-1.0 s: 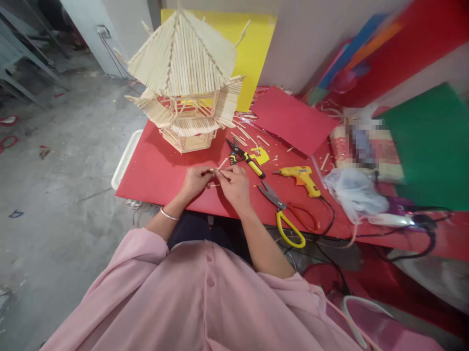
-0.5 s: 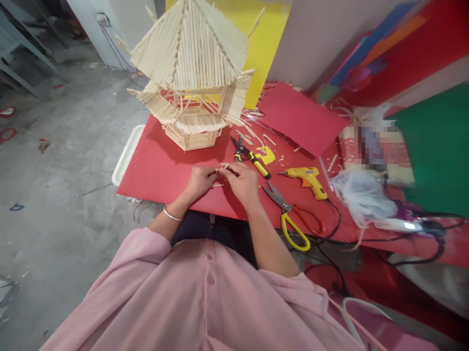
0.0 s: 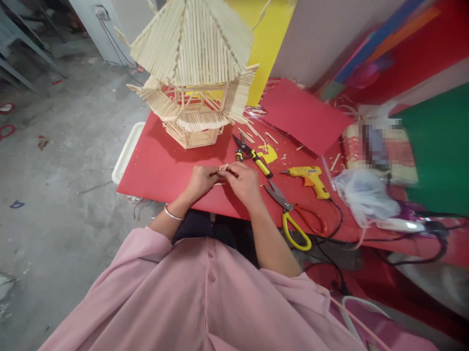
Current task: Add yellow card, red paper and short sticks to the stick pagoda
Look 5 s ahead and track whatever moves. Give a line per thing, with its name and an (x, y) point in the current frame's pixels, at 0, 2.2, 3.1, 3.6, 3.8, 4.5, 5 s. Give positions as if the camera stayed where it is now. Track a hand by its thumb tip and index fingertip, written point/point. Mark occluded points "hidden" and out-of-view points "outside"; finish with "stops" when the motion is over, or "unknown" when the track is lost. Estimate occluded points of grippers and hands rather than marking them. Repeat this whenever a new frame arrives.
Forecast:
black and yellow snips: (248, 153) (248, 153) (248, 153) (248, 153) (245, 153) (251, 199) (231, 185)
left hand: (223, 174)/(214, 182) (217, 175)/(224, 167) unknown
right hand: (220, 171)/(217, 169) (218, 170)/(216, 170) (220, 170)/(217, 170) (232, 166)/(244, 155) (236, 170)/(257, 155) (246, 215)/(238, 197) (233, 207)/(249, 180)

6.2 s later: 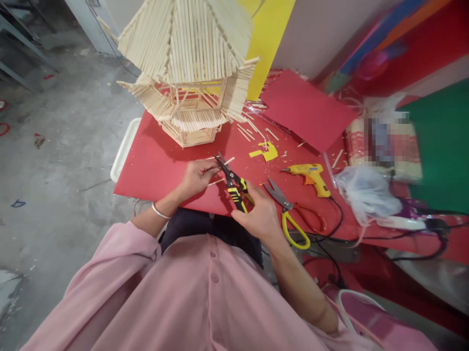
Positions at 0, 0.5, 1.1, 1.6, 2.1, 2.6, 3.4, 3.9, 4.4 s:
black and yellow snips: (234, 185) (234, 187) (236, 190) (233, 185) (246, 159) stops
scissors with yellow and red handles: (287, 208) (287, 208) (287, 208) (287, 208) (283, 202) (297, 214) (241, 201) (235, 202) (232, 209)
short wooden stick: (221, 167) (219, 169) (217, 165) (216, 159) (213, 159) (221, 171) (221, 179) (215, 183) (212, 189)
left hand: (219, 169)/(217, 178) (221, 170)/(213, 180) (220, 168)/(213, 174) (217, 163)/(212, 171) (218, 162)/(213, 166) (226, 172)/(222, 172) (225, 180)/(224, 187) (218, 184)/(215, 192) (216, 193)/(214, 194)
right hand: (235, 208)/(239, 179) (236, 211)/(236, 182) (234, 213)/(231, 185) (234, 206)/(227, 196) (266, 186)/(273, 172) (291, 220)/(304, 200) (234, 209)/(238, 192) (228, 208)/(233, 193) (226, 214)/(229, 207)

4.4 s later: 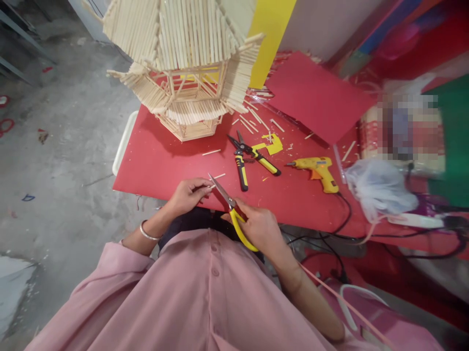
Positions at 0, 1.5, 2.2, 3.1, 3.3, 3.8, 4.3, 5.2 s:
scissors with yellow and red handles: (232, 205) (293, 204) stops
yellow hot glue gun: (318, 169) (318, 169) (318, 169) (318, 169) (318, 169) (316, 168) (292, 161) (243, 145)
short wooden stick: (212, 185) (205, 165) (194, 146) (208, 153) (209, 152) (207, 148) (198, 143) (195, 144)
left hand: (215, 189)/(213, 190) (204, 167)/(207, 167) (193, 147)/(197, 147) (205, 153)/(205, 155) (205, 154)/(205, 155) (200, 151)/(203, 153) (189, 146)/(192, 146) (183, 147)/(186, 146)
right hand: (226, 211)/(230, 202) (207, 159)/(207, 159) (207, 141)/(205, 140) (241, 171)/(238, 171) (251, 176)/(248, 176) (319, 181)/(323, 173) unknown

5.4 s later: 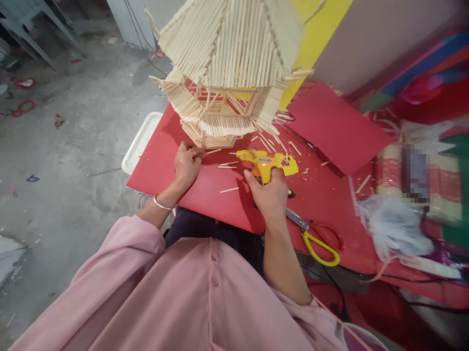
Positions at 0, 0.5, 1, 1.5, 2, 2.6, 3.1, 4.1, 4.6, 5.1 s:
yellow hot glue gun: (265, 163) (276, 171) (280, 174) (287, 171) (265, 163) (244, 165) (274, 180) (276, 178) (273, 178) (267, 187)
short wooden stick: (213, 152) (231, 163) (232, 162) (236, 170) (240, 179) (225, 177) (217, 175) (225, 174) stops
left hand: (201, 155)/(204, 154) (222, 162)/(223, 164) (231, 162)/(225, 163) (229, 158)/(228, 165) (240, 182)/(237, 184) (222, 178)/(228, 178) (219, 173)/(219, 172) (227, 186)/(223, 184) stops
right hand: (245, 171)/(259, 175) (257, 178)/(271, 182) (264, 181)/(275, 183) (270, 179)/(279, 181) (247, 176)/(254, 174) (231, 175)/(240, 174) (251, 193)/(267, 194) (261, 190)/(272, 193) (261, 191)/(270, 192) (260, 198)/(267, 200)

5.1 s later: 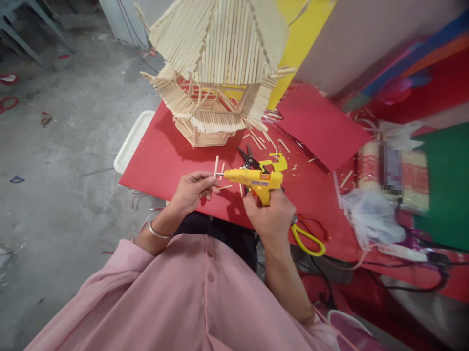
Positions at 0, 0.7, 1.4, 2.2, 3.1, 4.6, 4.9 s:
yellow hot glue gun: (258, 181) (264, 175) (269, 174) (274, 180) (314, 185) (312, 192) (312, 192)
right hand: (251, 192)/(258, 194) (256, 190)/(263, 191) (260, 189)/(266, 191) (258, 192)/(271, 193) (316, 192)/(311, 200) (214, 170)/(215, 166) (213, 170)/(214, 166)

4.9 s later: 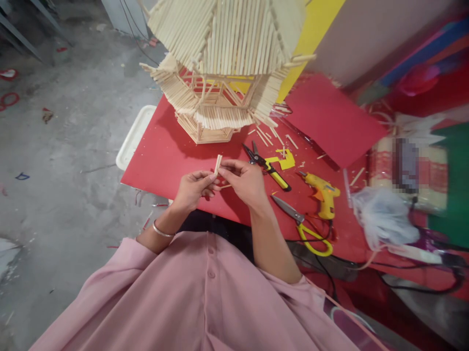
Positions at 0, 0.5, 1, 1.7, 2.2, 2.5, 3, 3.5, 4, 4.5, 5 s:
short wooden stick: (217, 165) (217, 166) (215, 165) (216, 165) (218, 167) (219, 167) (219, 168) (218, 166) (221, 173) (220, 177) (219, 177)
short wooden stick: (220, 164) (219, 166) (218, 165) (218, 165) (221, 166) (221, 167) (220, 168) (219, 166) (221, 172) (221, 176) (220, 176)
short wooden stick: hidden hidden hidden (242, 179) (226, 170) (223, 168) (221, 168) (219, 167) (221, 174) (221, 178) (220, 178)
left hand: (219, 174)/(215, 177) (220, 175)/(214, 177) (218, 175)/(213, 177) (217, 176)/(213, 178) (220, 176)/(216, 178) (221, 177)/(216, 179) (221, 177)/(216, 179) (219, 177)/(216, 177) (214, 178)/(208, 168) (217, 178)/(212, 170) (215, 175)/(210, 172)
right hand: (218, 169)/(218, 164) (218, 169)/(217, 165) (228, 167)/(226, 163) (247, 181)/(245, 182) (231, 166)/(232, 161) (225, 165)/(226, 162) (225, 165)/(227, 162) (212, 175)/(213, 173) (226, 177)/(222, 172) (227, 181)/(222, 175) (225, 182)/(223, 174)

